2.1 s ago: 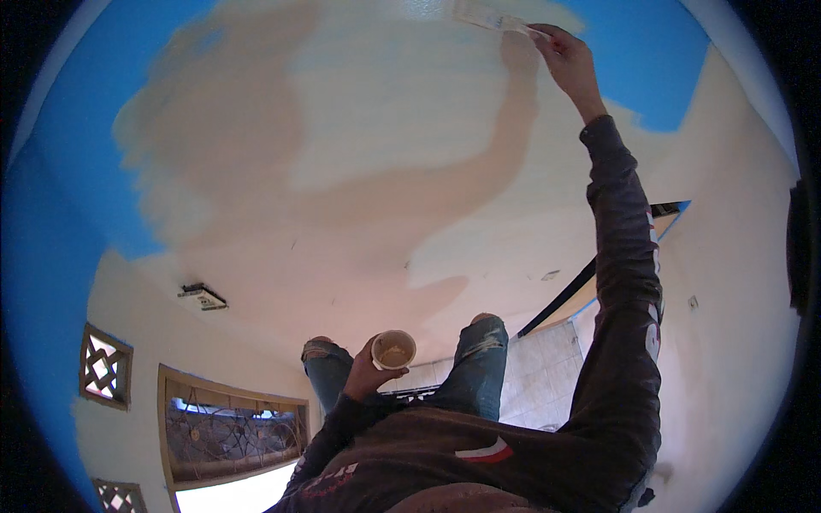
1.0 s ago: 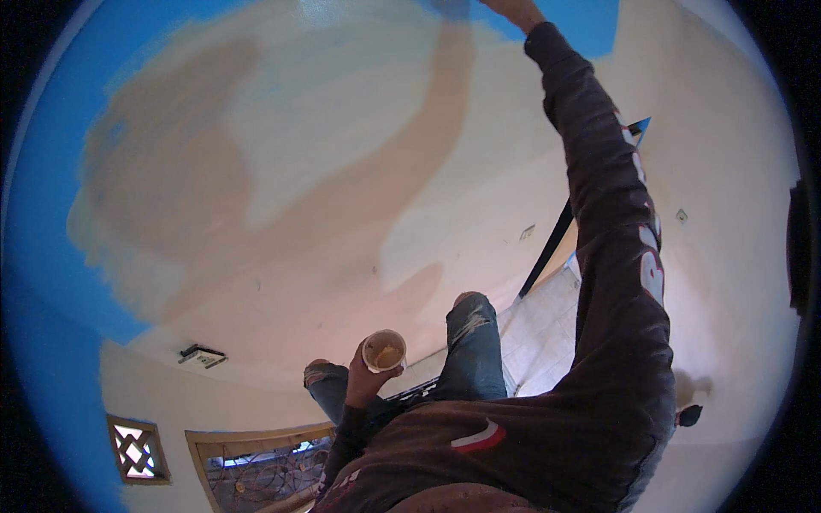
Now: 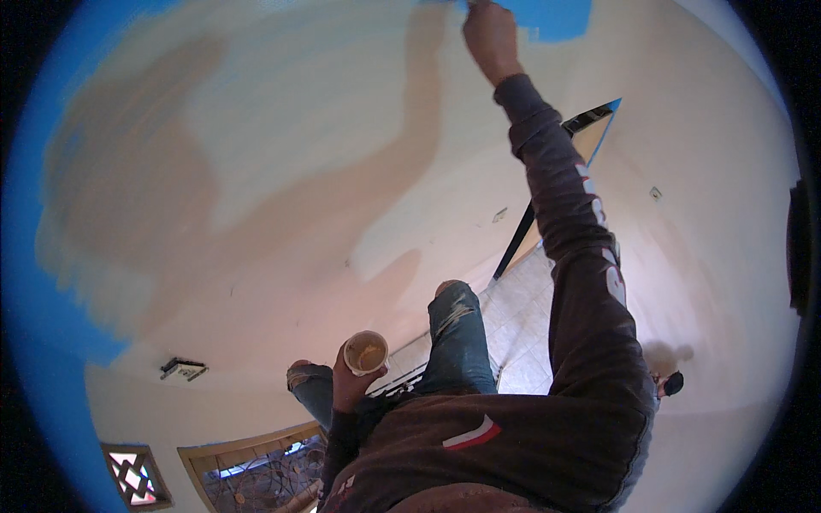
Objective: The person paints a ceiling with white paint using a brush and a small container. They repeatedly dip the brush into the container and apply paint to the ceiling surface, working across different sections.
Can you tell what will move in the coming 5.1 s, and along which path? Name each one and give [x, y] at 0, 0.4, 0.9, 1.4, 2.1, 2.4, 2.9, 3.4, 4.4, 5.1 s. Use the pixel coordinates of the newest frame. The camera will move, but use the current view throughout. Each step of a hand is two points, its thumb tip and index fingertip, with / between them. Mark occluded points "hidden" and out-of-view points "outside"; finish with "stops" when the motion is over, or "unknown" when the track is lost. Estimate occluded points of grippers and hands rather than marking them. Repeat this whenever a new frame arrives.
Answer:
paintbrush with orange handle tip: hidden [385, 1] hidden hidden hidden [534, 7] [410, 9] outside [429, 3] [474, 151]
right hand: [475, 7]/[471, 7] [417, 0]/outside [545, 8]/[540, 4] [508, 7]/[504, 8] [460, 2]/outside [542, 17]/[543, 11] [415, 32]/[414, 21] outside [458, 6]/[448, 0] [490, 156]/[481, 152]

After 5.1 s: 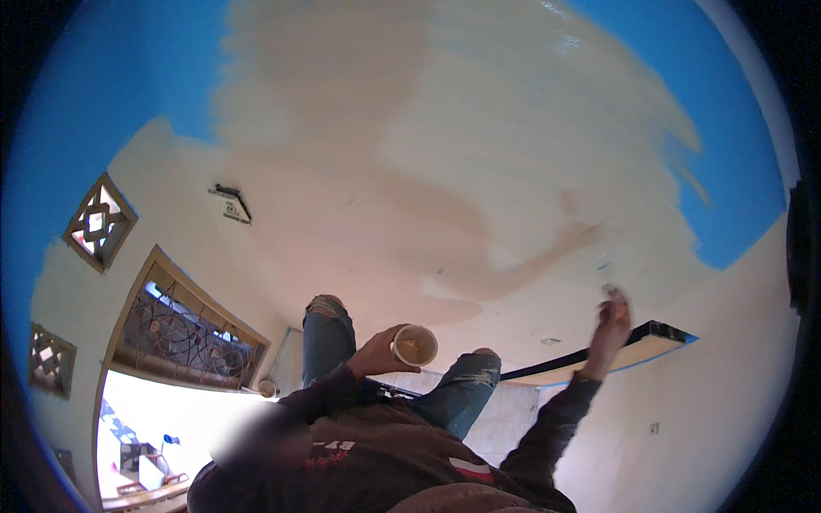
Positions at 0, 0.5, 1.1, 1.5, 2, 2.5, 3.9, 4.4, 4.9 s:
paintbrush with orange handle tip: [608, 283] [466, 315] [490, 311] [488, 303] [471, 305] [467, 309] [583, 246] [683, 168] [711, 204]
small white paint cup: [414, 345] [405, 321] [421, 315] [437, 307] [447, 316] [449, 320] [468, 277] [440, 312] [423, 313]
left hand: [418, 370]/[416, 328] [414, 345]/[404, 304] [427, 340]/[420, 296] [442, 331]/[441, 287] [450, 342]/[450, 294] [453, 346]/[453, 299] [475, 305]/[469, 263] [442, 338]/[442, 297] [430, 338]/[428, 299]
right hand: [615, 296]/[611, 288] [494, 317]/[488, 314] [522, 308]/[510, 309] [507, 297]/[504, 295] [476, 302]/[477, 298] [471, 308]/[473, 304] [605, 263]/[596, 259] [699, 194]/[691, 181] [721, 225]/[718, 217]

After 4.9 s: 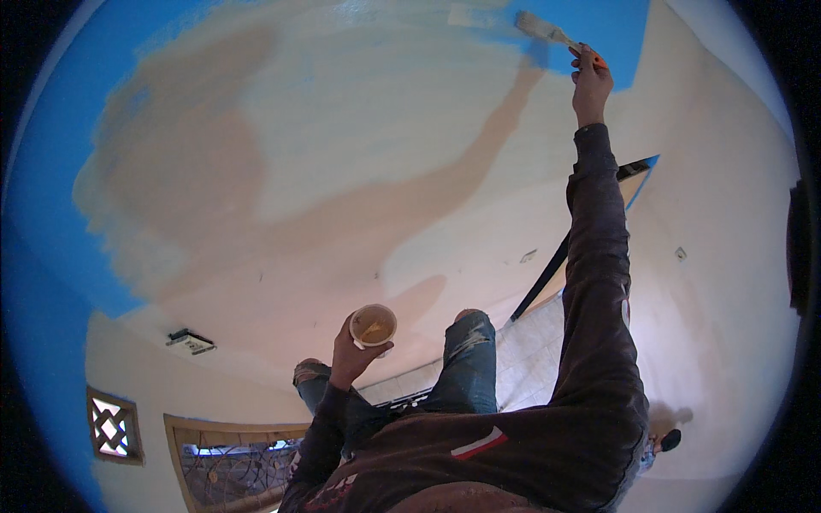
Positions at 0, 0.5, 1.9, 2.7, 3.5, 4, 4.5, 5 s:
paintbrush with orange handle tip: [559, 37] [495, 29] [466, 23] [482, 18] [476, 26] [535, 47] [462, 35] [573, 65]
left hand: [392, 343]/[368, 313] [399, 346]/[377, 314] [394, 350]/[372, 319] [393, 351]/[371, 320] [392, 355]/[371, 324] [385, 358]/[361, 328] stops
right hand: [584, 47]/[576, 43] [523, 33]/[512, 31] [502, 27]/[489, 26] [515, 25]/[505, 25] [512, 32]/[501, 28] [553, 52]/[546, 50] [492, 40]/[484, 37] [578, 69]/[578, 68]

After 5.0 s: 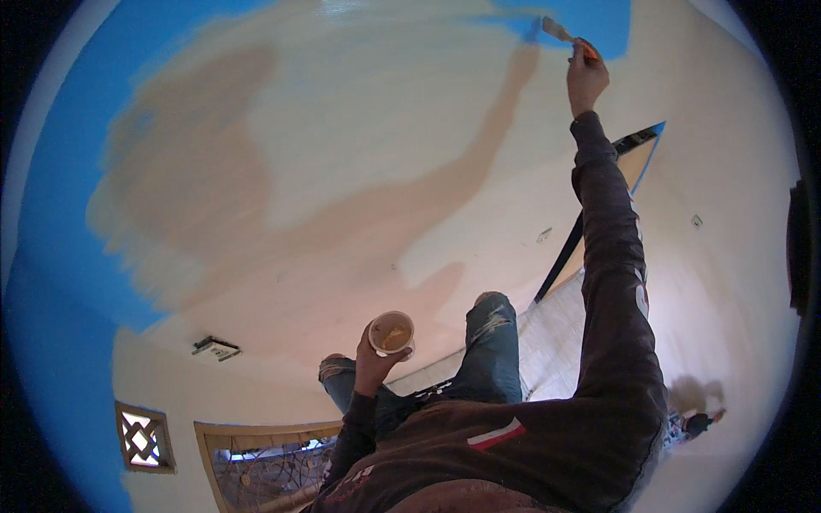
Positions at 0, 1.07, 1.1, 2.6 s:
paintbrush with orange handle tip: [568, 37] [522, 31] [532, 33] [556, 56]
right hand: [574, 42]/[574, 40] [540, 36]/[534, 34] [548, 35]/[542, 33] [566, 61]/[562, 60]

